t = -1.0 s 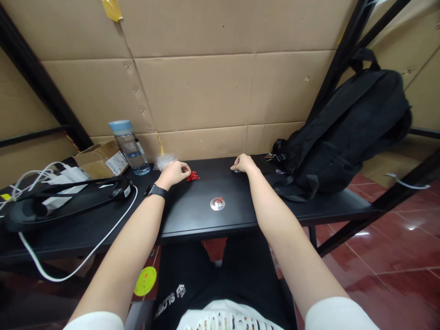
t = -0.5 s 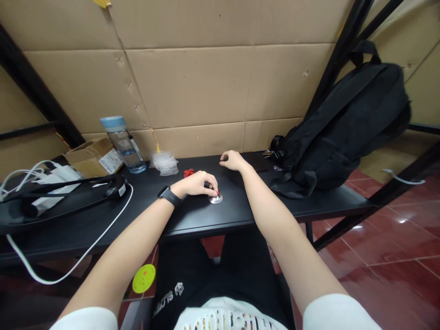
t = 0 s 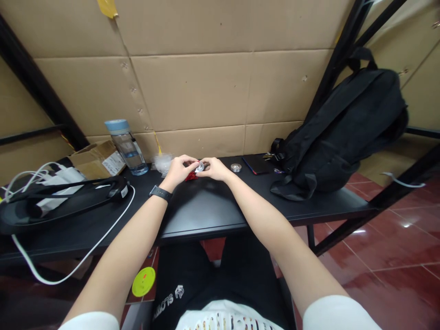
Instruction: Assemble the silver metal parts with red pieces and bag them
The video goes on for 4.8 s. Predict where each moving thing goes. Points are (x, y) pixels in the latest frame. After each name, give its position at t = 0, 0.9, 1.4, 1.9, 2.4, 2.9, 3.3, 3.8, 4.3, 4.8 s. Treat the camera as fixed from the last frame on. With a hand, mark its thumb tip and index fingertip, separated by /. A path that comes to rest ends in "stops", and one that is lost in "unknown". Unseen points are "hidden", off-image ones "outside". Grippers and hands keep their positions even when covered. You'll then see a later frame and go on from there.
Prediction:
silver metal disc: (200, 168) (200, 163) (200, 167) (204, 163) (208, 160) (235, 166) stops
small red piece: (199, 164) (201, 163) (201, 163) (198, 164) (196, 165) (188, 171) hidden hidden hidden hidden
left hand: (198, 163)/(198, 164) (205, 170)/(202, 159) (203, 167)/(200, 164) (200, 161)/(198, 164) (194, 169)/(193, 170) (186, 172)/(188, 172) (186, 169)/(188, 167) stops
right hand: (197, 177)/(197, 168) (200, 164)/(202, 166) (198, 159)/(202, 161) (196, 172)/(196, 162) (200, 165)/(206, 159) (232, 171)/(235, 164) (232, 173)/(233, 165) (228, 170)/(230, 159) stops

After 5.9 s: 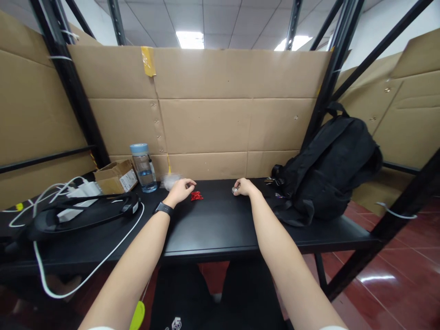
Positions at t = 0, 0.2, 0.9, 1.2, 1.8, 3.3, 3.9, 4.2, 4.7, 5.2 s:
silver metal disc: (235, 190) (235, 190) (236, 191) (236, 191) (236, 191) (236, 189) (236, 188) (233, 186) (224, 184) (213, 187)
small red piece: hidden hidden hidden hidden hidden hidden (197, 194) (197, 193) (202, 185) (207, 187)
left hand: (194, 187)/(196, 186) (195, 190)/(198, 188) (196, 232)/(198, 219) unknown
right hand: (236, 197)/(235, 189) (232, 195)/(231, 184) (231, 229)/(229, 215) unknown

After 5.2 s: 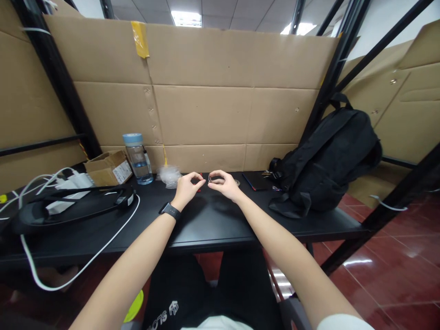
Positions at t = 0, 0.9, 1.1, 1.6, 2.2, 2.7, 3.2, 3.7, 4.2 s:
silver metal disc: (210, 180) (208, 179) (207, 180) (208, 179) (210, 186) (218, 194) stops
silver metal disc: hidden hidden hidden hidden hidden hidden (234, 182) (233, 180) (223, 174)
small red piece: (204, 180) (206, 179) (205, 179) (207, 180) (211, 186) (219, 192) stops
small red piece: hidden hidden hidden hidden hidden hidden hidden (194, 186) (197, 174)
left hand: (204, 180)/(202, 181) (205, 181)/(206, 180) (205, 181)/(206, 180) (207, 181)/(207, 180) (212, 192)/(212, 187) (191, 188)/(193, 185) (194, 189)/(193, 188) (194, 188)/(195, 189) (197, 176)/(196, 174)
right hand: (209, 186)/(211, 176) (207, 189)/(210, 177) (206, 188)/(210, 178) (209, 181)/(209, 182) (214, 185)/(214, 187) (224, 183)/(224, 182) (232, 184)/(232, 182) (232, 183)/(232, 180) (221, 178)/(223, 173)

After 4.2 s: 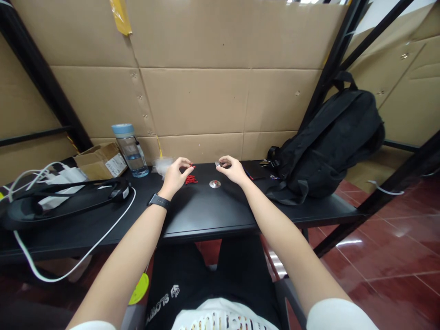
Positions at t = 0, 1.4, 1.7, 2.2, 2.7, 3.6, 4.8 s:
silver metal disc: (219, 164) (202, 169) (203, 168) (202, 170) (203, 170) (205, 171) (205, 168)
small red piece: (192, 165) (199, 169) (202, 168) (200, 170) (201, 169) (205, 172) (206, 170)
left hand: (193, 167)/(191, 166) (200, 170)/(201, 171) (201, 172)/(201, 172) (201, 172)/(202, 173) (201, 171)/(201, 172) (203, 173)/(203, 173) (209, 176)/(208, 165)
right hand: (217, 168)/(219, 163) (201, 177)/(206, 168) (201, 176)/(207, 169) (201, 179)/(205, 171) (204, 171)/(204, 171) (204, 171)/(206, 174) (207, 169)/(208, 172)

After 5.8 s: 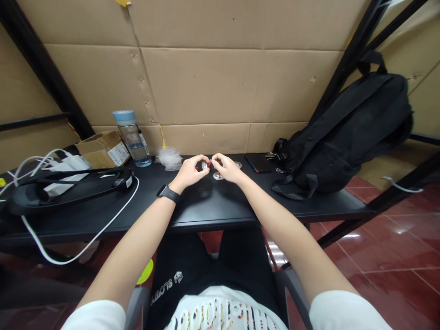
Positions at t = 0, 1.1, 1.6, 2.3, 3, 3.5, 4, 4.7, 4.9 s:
silver metal disc: (218, 176) (218, 176) (218, 176) (218, 176) (219, 174) (210, 166) (208, 167) (215, 164) (211, 166)
silver metal disc: (206, 165) (211, 185) (211, 185) (211, 185) (209, 177) (207, 166) (207, 168) (213, 166) (208, 168)
small red piece: (209, 164) (211, 184) (211, 184) (211, 184) (209, 175) hidden hidden hidden hidden
small clear plastic bag: hidden hidden hidden hidden hidden hidden hidden (166, 175) (174, 182)
left hand: (207, 169)/(210, 165) (197, 173)/(199, 171) (203, 171)/(202, 173) (198, 171)/(202, 172) (208, 174)/(209, 176) (205, 165)/(206, 165) (195, 171)/(197, 163) (177, 183)/(176, 179) (184, 198)/(186, 192)
right hand: (211, 162)/(212, 164) (234, 168)/(232, 161) (228, 164)/(228, 156) (233, 167)/(232, 163) (219, 173)/(218, 174) (209, 163)/(212, 162) (209, 168)/(208, 160) (212, 168)/(212, 158) (209, 173)/(209, 162)

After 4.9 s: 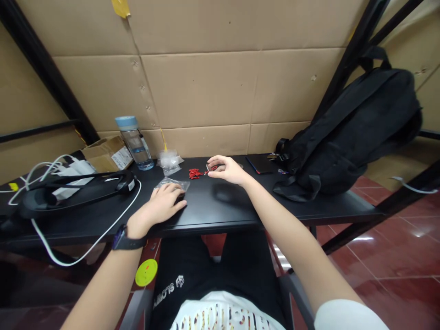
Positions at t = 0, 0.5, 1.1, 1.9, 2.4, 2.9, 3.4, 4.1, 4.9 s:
silver metal disc: (210, 169) (213, 193) (204, 199) hidden hidden hidden hidden hidden hidden
silver metal disc: (208, 171) (212, 196) (204, 202) hidden hidden hidden hidden hidden hidden
small clear plastic bag: (175, 185) (192, 193) (192, 196) (191, 196) (191, 195) (189, 195) (188, 191) (209, 186) (228, 154)
left hand: (185, 200)/(186, 194) (196, 215)/(205, 204) (195, 217)/(204, 210) (193, 216)/(201, 209) (181, 200)/(186, 194) (186, 198)/(183, 206) (188, 199)/(185, 184) (192, 206)/(199, 197) (195, 178)/(197, 176)
right hand: (208, 176)/(208, 165) (212, 206)/(210, 195) (208, 208)/(207, 201) (193, 195)/(193, 190) (201, 194)/(194, 190) (197, 194)/(194, 185) (198, 194)/(191, 188) (213, 191)/(210, 192) (236, 168)/(235, 168)

